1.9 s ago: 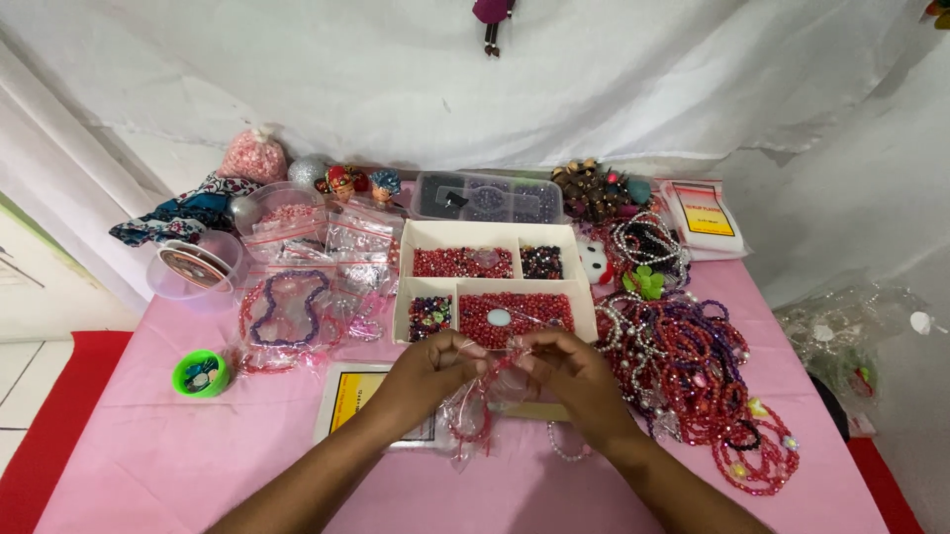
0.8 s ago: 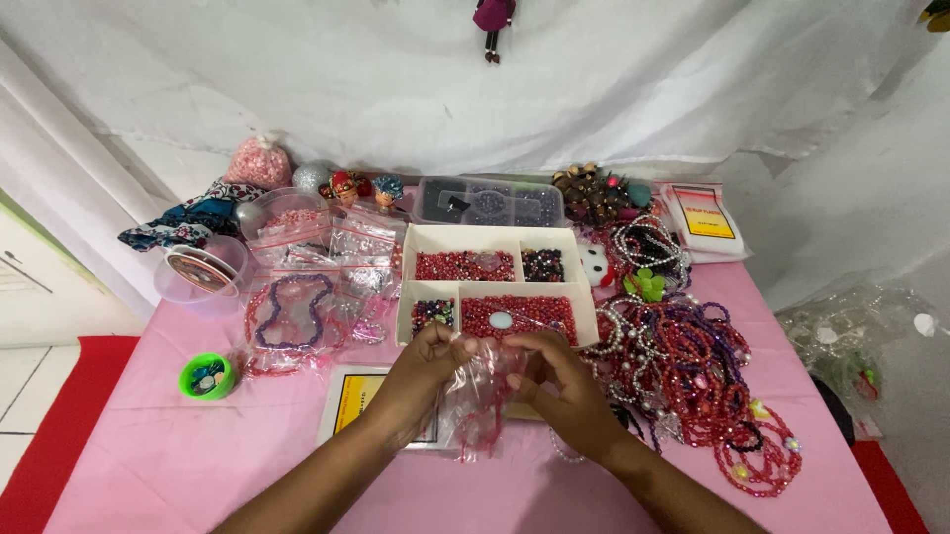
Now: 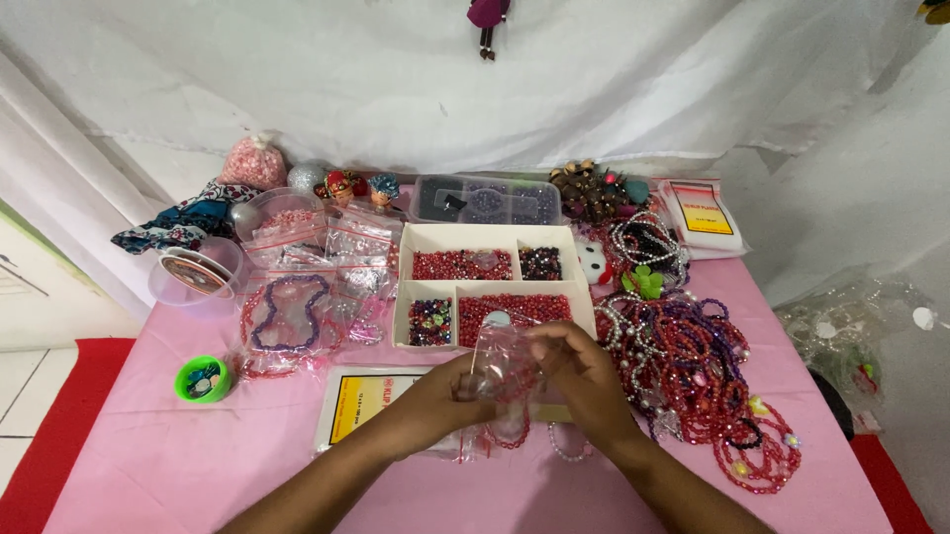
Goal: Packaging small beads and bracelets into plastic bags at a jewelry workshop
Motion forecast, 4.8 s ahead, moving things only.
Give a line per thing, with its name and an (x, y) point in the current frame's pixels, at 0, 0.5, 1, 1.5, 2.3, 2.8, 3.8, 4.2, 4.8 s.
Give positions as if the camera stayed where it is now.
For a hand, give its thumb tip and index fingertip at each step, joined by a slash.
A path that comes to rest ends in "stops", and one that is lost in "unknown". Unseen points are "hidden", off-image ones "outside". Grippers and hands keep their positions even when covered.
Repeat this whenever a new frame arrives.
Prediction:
clear zip bag with red bracelet: (505, 383) (504, 399) (502, 432) (503, 433) (487, 394) (487, 384) (438, 305) (278, 267) (284, 281)
left hand: (497, 412)/(519, 369) (475, 357)/(474, 368) (496, 392)/(492, 394) (498, 389)/(493, 392) (459, 354)/(454, 360) (450, 343)/(441, 350) (434, 330)/(412, 269) (283, 281)/(239, 231) (354, 298)/(320, 252)
right hand: (539, 348)/(526, 340) (528, 364)/(518, 360) (501, 389)/(498, 389) (501, 388)/(501, 392) (521, 368)/(516, 371) (530, 361)/(528, 362) (546, 337)/(535, 332) (547, 337)/(534, 341) (545, 338)/(530, 348)

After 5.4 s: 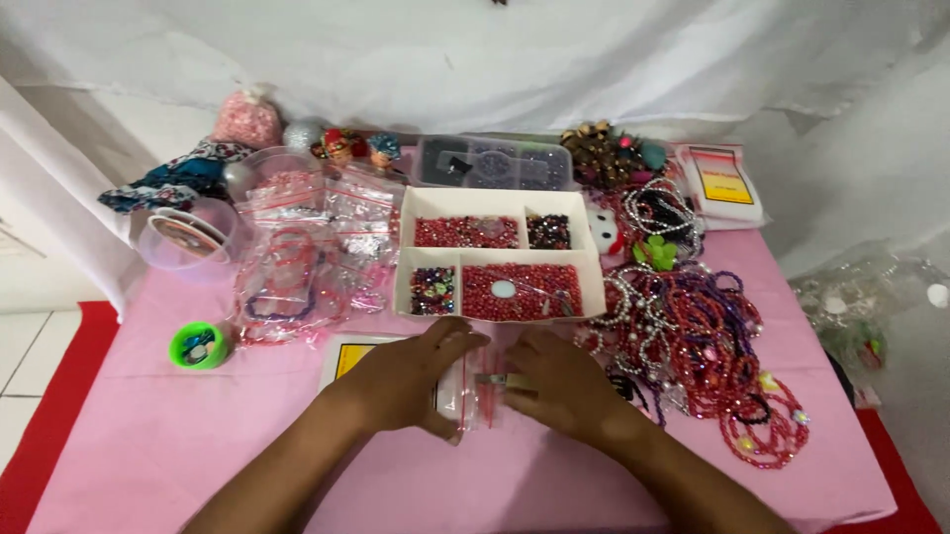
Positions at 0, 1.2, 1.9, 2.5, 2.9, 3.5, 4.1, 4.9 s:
empty clear zip bag: hidden (478, 376) (522, 358) (491, 339) (492, 440) (502, 469) (512, 474) (517, 476)
cream utility knife: (512, 383) (512, 383) (512, 383) (512, 383) (576, 374) (622, 478) (586, 463) (564, 466)
left hand: (451, 444)/(481, 341) (444, 436)/(472, 333) (488, 428)/(496, 323) (466, 340)/(455, 327) (489, 446)/(485, 399) (535, 508)/(546, 477) (514, 494)/(538, 454) (511, 491)/(532, 442)
right hand: (502, 392)/(502, 372) (494, 371)/(489, 334) (549, 327)/(542, 328) (530, 356)/(535, 345) (579, 395)/(587, 392) (607, 451)/(587, 451) (585, 486)/(561, 423) (559, 482)/(542, 431)

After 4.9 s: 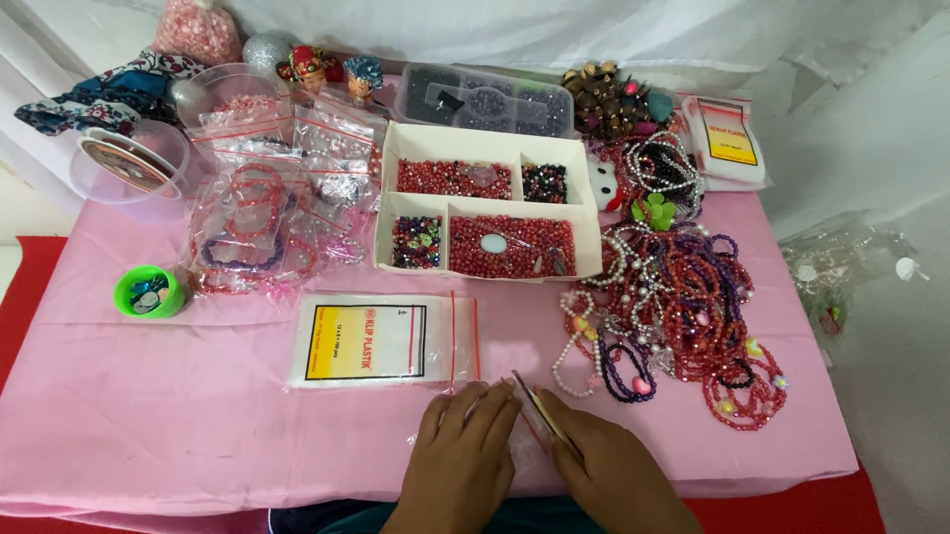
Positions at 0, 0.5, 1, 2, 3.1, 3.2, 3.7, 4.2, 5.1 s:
cream utility knife: (552, 423) (550, 423) (543, 420) (546, 426) (558, 438) (558, 439) (564, 450) (571, 460) (589, 493)
right hand: (544, 437)/(528, 386) (545, 439)/(528, 389) (545, 448)/(533, 390) (550, 456)/(539, 399) (564, 469)/(548, 411) (570, 473)/(549, 412) (574, 484)/(555, 421) (579, 489)/(556, 426) (600, 523)/(571, 455)

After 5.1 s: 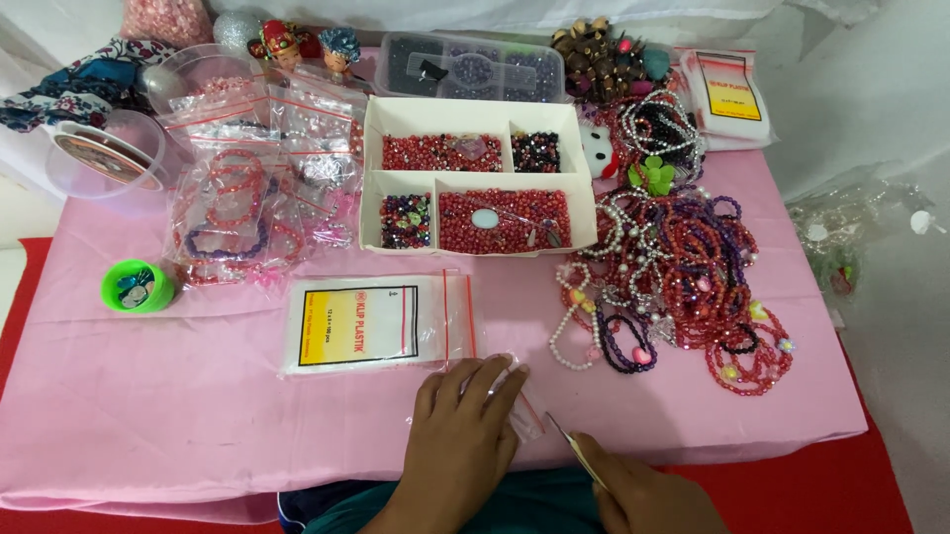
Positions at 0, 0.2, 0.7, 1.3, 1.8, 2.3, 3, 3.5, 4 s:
empty clear zip bag: (512, 414) (514, 414) (514, 415) (501, 427) (451, 402) (459, 398) (445, 392) (460, 396) (455, 388)
cream utility knife: (589, 466) (594, 471) (601, 479) (592, 355) (616, 368) stops
left hand: (500, 423)/(523, 368) (502, 425)/(525, 368) (501, 423)/(524, 371) (509, 470)/(517, 410) (455, 407)/(462, 400) (458, 398)/(467, 385) (441, 394)/(441, 388) (449, 399)/(447, 395) (455, 379)/(456, 362)
right hand: (602, 495)/(571, 429) (606, 500)/(571, 430) (619, 513)/(579, 437) (598, 373)/(581, 327) (563, 407)/(560, 347) (517, 421)/(512, 409) (544, 405)/(535, 415) (543, 380)/(536, 389) (464, 140)/(474, 163)

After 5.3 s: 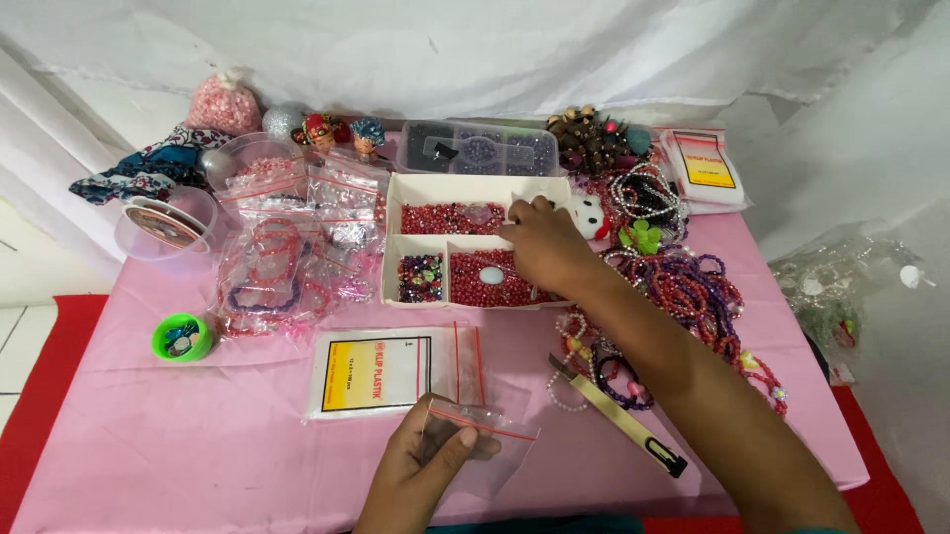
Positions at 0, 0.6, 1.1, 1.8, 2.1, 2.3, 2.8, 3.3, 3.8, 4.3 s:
empty clear zip bag: (478, 449) (494, 439) (505, 448) (508, 451) (511, 452) stops
cream utility knife: (617, 415) (599, 397) (629, 390) (596, 433) (583, 447) (572, 448) (570, 452) (566, 452) (570, 456) (578, 464)
left hand: (471, 430)/(480, 425) (511, 487)/(521, 447) (535, 493)/(533, 426) (511, 464)/(523, 430) (513, 471)/(527, 429) (512, 470)/(526, 429) (518, 473)/(519, 421) stops
right hand: (533, 257)/(500, 236) (601, 405)/(603, 367) (627, 409)/(631, 391) (589, 467)/(589, 406) (593, 477)/(566, 421) (588, 479)/(559, 430) (586, 486)/(555, 438) (584, 498)/(555, 437) (592, 500)/(559, 444) (603, 508)/(571, 454)

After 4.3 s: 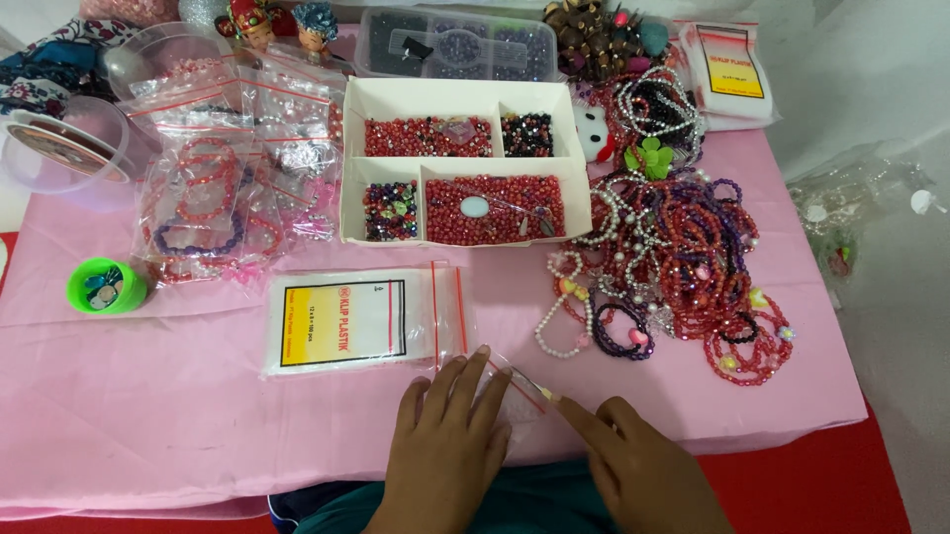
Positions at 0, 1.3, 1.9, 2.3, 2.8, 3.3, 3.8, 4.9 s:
empty clear zip bag: (502, 405) (502, 405) (502, 406) (491, 420) (458, 415) (480, 424) (456, 408) (412, 375)
cream utility knife: (568, 412) (594, 431) (638, 398) (605, 360) (618, 391) stops
left hand: (500, 425)/(504, 371) (500, 421)/(505, 371) (502, 431)/(506, 374) (485, 461)/(507, 402) (463, 411)/(472, 423) (477, 421)/(493, 426) (457, 401)/(474, 401) (404, 373)/(422, 367)
right hand: (592, 453)/(560, 400) (628, 478)/(589, 420) (648, 437)/(630, 380) (594, 396)/(576, 350) (540, 425)/(533, 367) (524, 413)/(520, 418) (535, 406)/(531, 425) (512, 119)/(499, 127)

